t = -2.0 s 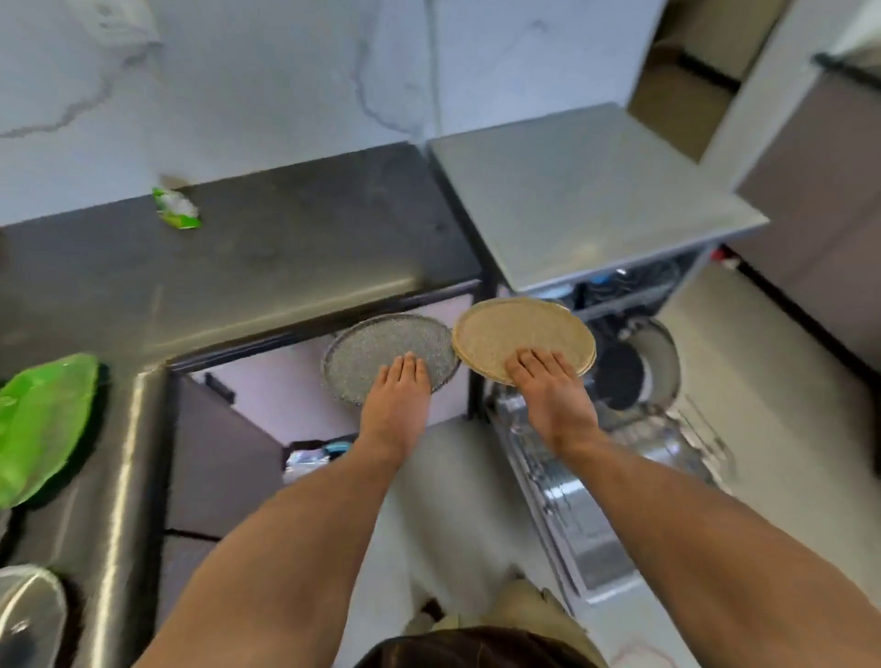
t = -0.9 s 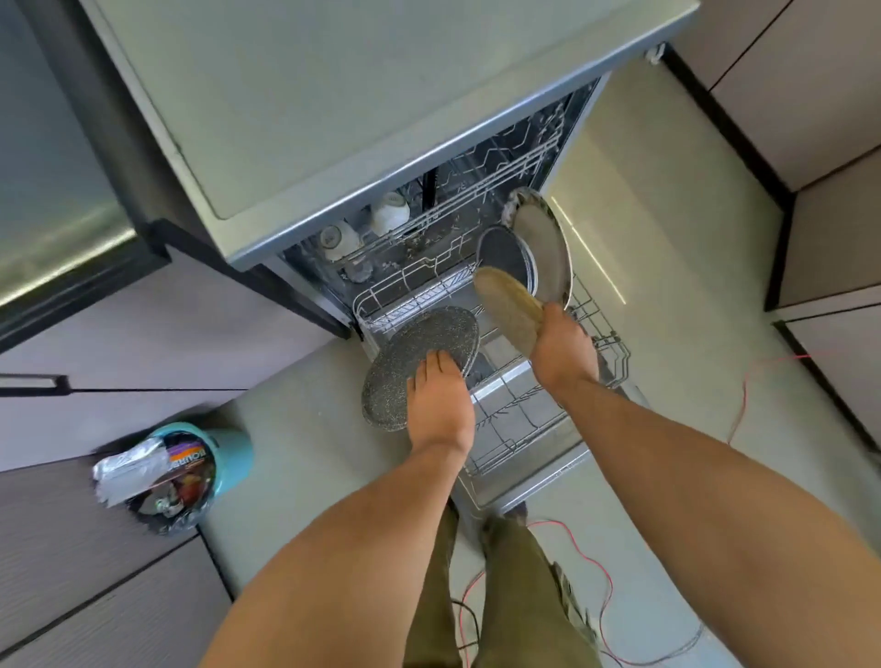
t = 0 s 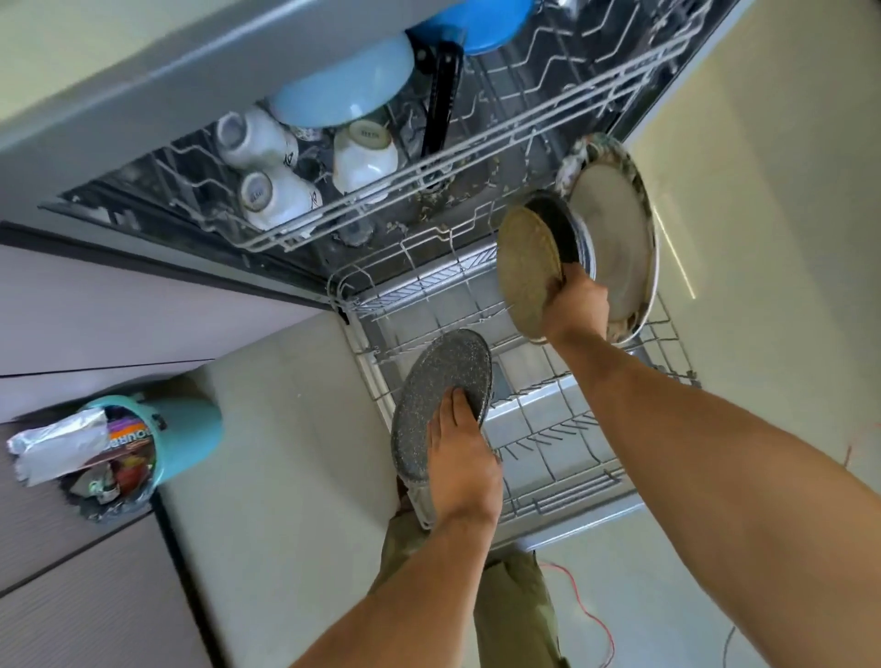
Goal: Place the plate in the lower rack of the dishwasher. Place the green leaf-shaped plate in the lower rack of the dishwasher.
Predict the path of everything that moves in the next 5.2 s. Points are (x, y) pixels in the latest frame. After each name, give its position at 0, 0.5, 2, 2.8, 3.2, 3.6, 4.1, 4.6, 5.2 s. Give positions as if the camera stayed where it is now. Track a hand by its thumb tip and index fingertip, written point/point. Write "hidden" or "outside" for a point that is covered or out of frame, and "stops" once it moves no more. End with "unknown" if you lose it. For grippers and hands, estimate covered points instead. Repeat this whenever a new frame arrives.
tan speckled plate: (529, 270) (553, 269) stops
grey speckled plate: (440, 399) (451, 357) (511, 271) stops
left hand: (479, 446)/(456, 387) (461, 387)/(450, 375) (455, 468)/(440, 410) (487, 532)/(469, 448) outside/(348, 656) outside outside outside outside
right hand: (562, 281)/(562, 282) (518, 360)/(557, 366) (527, 313)/(542, 331) (546, 433)/(560, 397) outside/(491, 600) outside outside outside outside

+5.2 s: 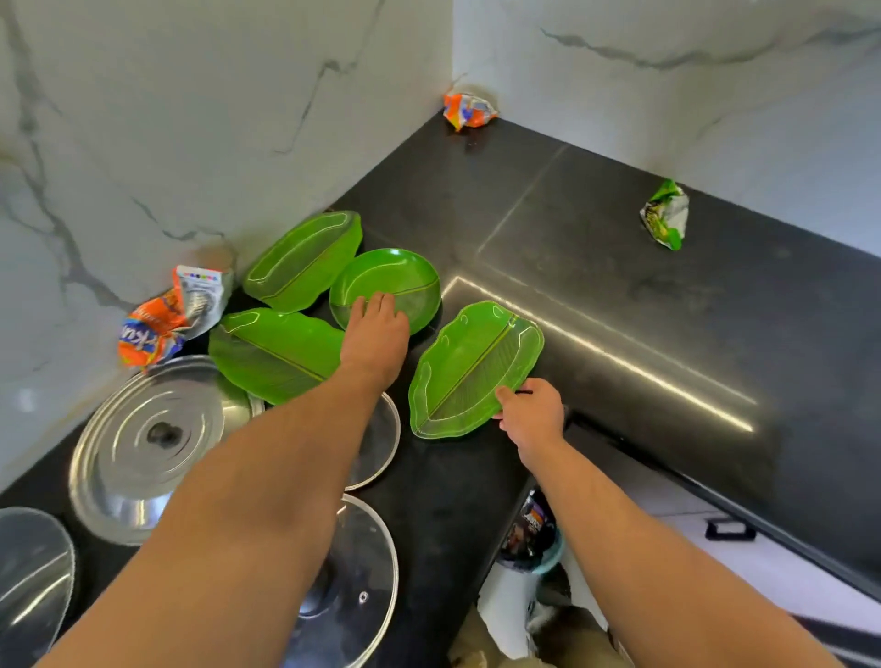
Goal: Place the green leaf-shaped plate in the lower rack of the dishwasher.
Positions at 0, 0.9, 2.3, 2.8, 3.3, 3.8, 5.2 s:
green leaf-shaped plate: (475, 369) outside outside outside outside outside outside
round green plate: (385, 287) (828, 531) outside outside outside outside outside
left hand: (388, 334)/(392, 318) (767, 576)/(786, 572) outside outside outside outside outside
right hand: (499, 390)/(501, 397) outside outside outside outside outside outside

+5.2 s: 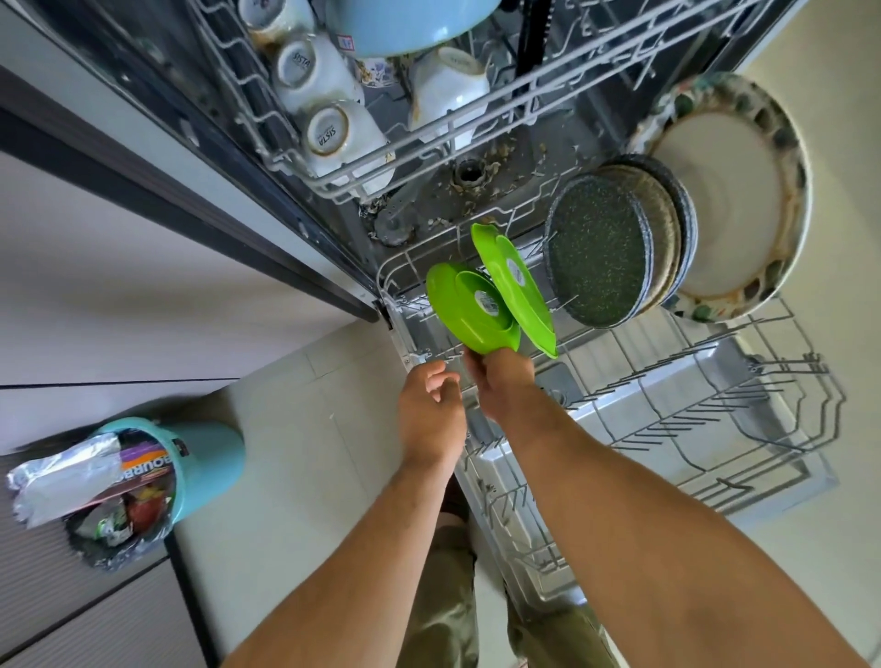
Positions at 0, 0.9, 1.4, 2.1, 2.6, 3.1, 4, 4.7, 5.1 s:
left hand: (447, 381)/(447, 366) outside unknown
right hand: (482, 357)/(481, 345) outside/(378, 659) unknown

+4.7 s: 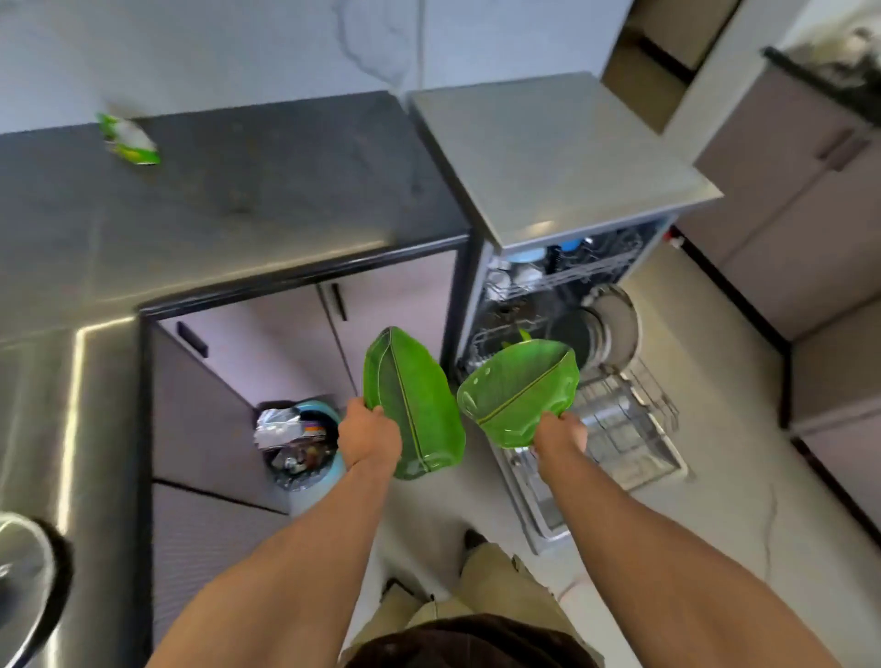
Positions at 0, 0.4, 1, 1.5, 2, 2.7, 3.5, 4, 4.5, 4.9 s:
green leaf-shaped plate: (519, 390) (572, 433) (514, 358) (514, 343) (510, 349) (513, 338) (510, 339) (516, 349) (524, 364) (524, 364)
green leaf-shaped plate: (413, 401) (471, 419) (483, 390) (487, 384) (492, 377) (490, 378) (493, 386) (495, 381) (496, 372) (495, 355)
left hand: (375, 412)/(369, 411) (445, 422)/(440, 419) (486, 410)/(480, 406) (491, 406)/(484, 396) (493, 397)/(488, 390) (489, 396)/(484, 393) (493, 402)/(487, 403) (492, 399)/(488, 399) (487, 378)/(489, 382) (485, 392)/(467, 394)
right hand: (543, 419)/(539, 419) (580, 447)/(587, 442) (535, 385)/(531, 360) (527, 365)/(522, 345) (505, 365)/(513, 349) (519, 353)/(514, 336) (519, 358)/(516, 338) (518, 356)/(521, 347) (513, 399)/(517, 388) (509, 381)/(506, 380)

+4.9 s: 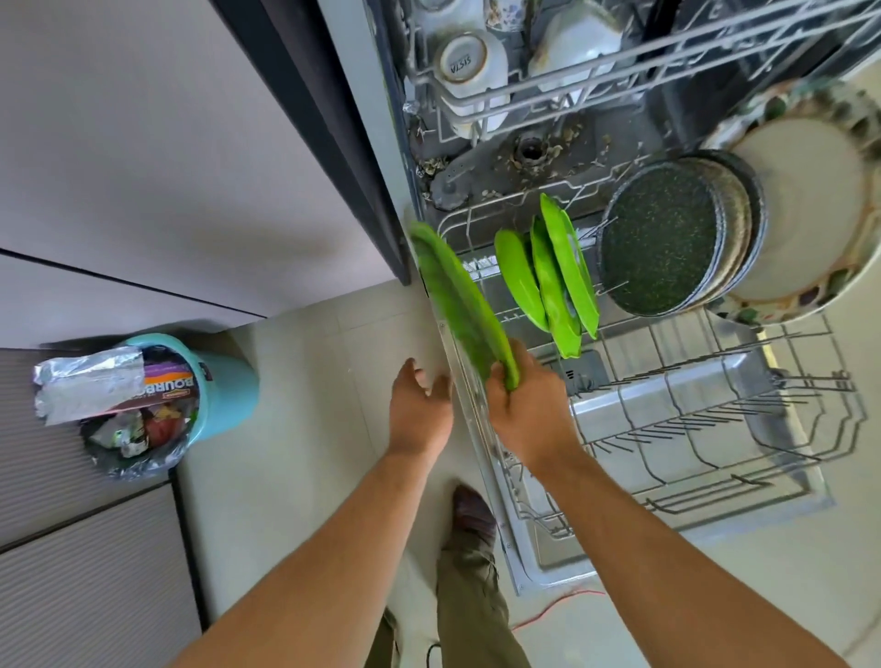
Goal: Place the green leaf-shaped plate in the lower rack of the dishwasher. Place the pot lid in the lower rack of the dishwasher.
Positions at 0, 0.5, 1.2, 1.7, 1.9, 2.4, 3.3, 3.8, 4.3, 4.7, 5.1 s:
green leaf-shaped plate: (464, 303) (498, 313) (510, 330) stops
left hand: (446, 371)/(414, 362) (479, 434)/(486, 374) (465, 454)/(459, 388) outside unknown
right hand: (493, 371)/(488, 363) (518, 375)/(537, 349) (510, 452)/(529, 390) outside unknown

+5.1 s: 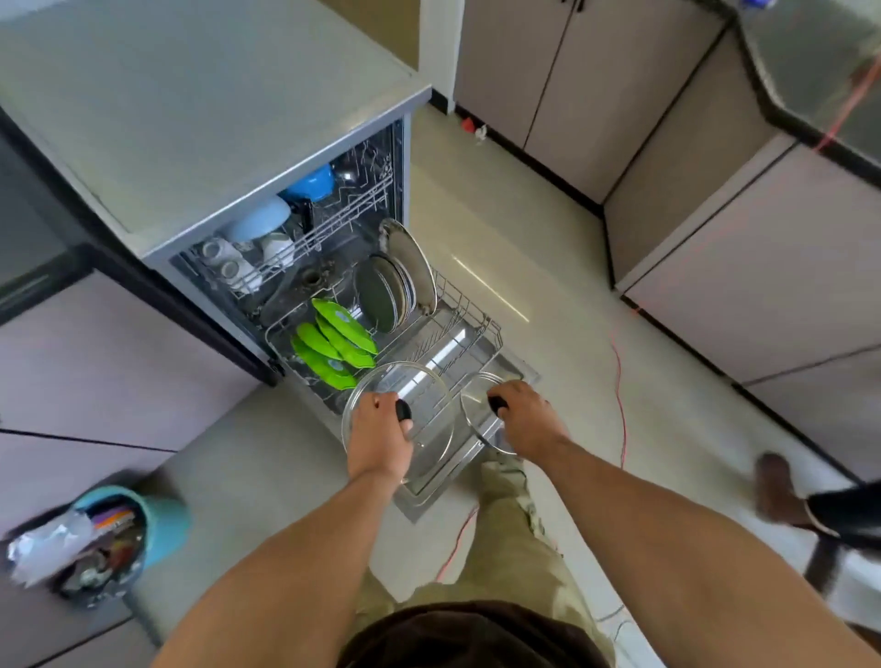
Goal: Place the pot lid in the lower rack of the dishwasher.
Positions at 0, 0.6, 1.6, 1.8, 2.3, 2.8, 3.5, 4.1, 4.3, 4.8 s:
medium glass pot lid: (398, 420) (437, 338) (417, 354) (410, 356) (415, 357) (415, 357) (410, 364) (408, 365) (415, 367) (432, 352)
small glass pot lid: (493, 410) (486, 307) (451, 307) (434, 309) (435, 304) (422, 302) (424, 296) (416, 314) (418, 306) (418, 306)
left hand: (403, 422)/(394, 401) (438, 337)/(426, 331) (411, 351)/(400, 350) (403, 356)/(393, 353) (408, 358)/(397, 353) (409, 358)/(397, 353) (403, 365)/(392, 360) (400, 366)/(389, 361) (405, 367)/(398, 364) (428, 345)/(433, 347)
right hand: (507, 411)/(487, 393) (502, 319)/(485, 311) (456, 315)/(447, 317) (438, 313)/(430, 318) (447, 310)/(444, 310) (433, 329)/(425, 313) (431, 322)/(433, 312) (423, 339)/(435, 332) (426, 335)/(441, 325) (451, 341)/(451, 352)

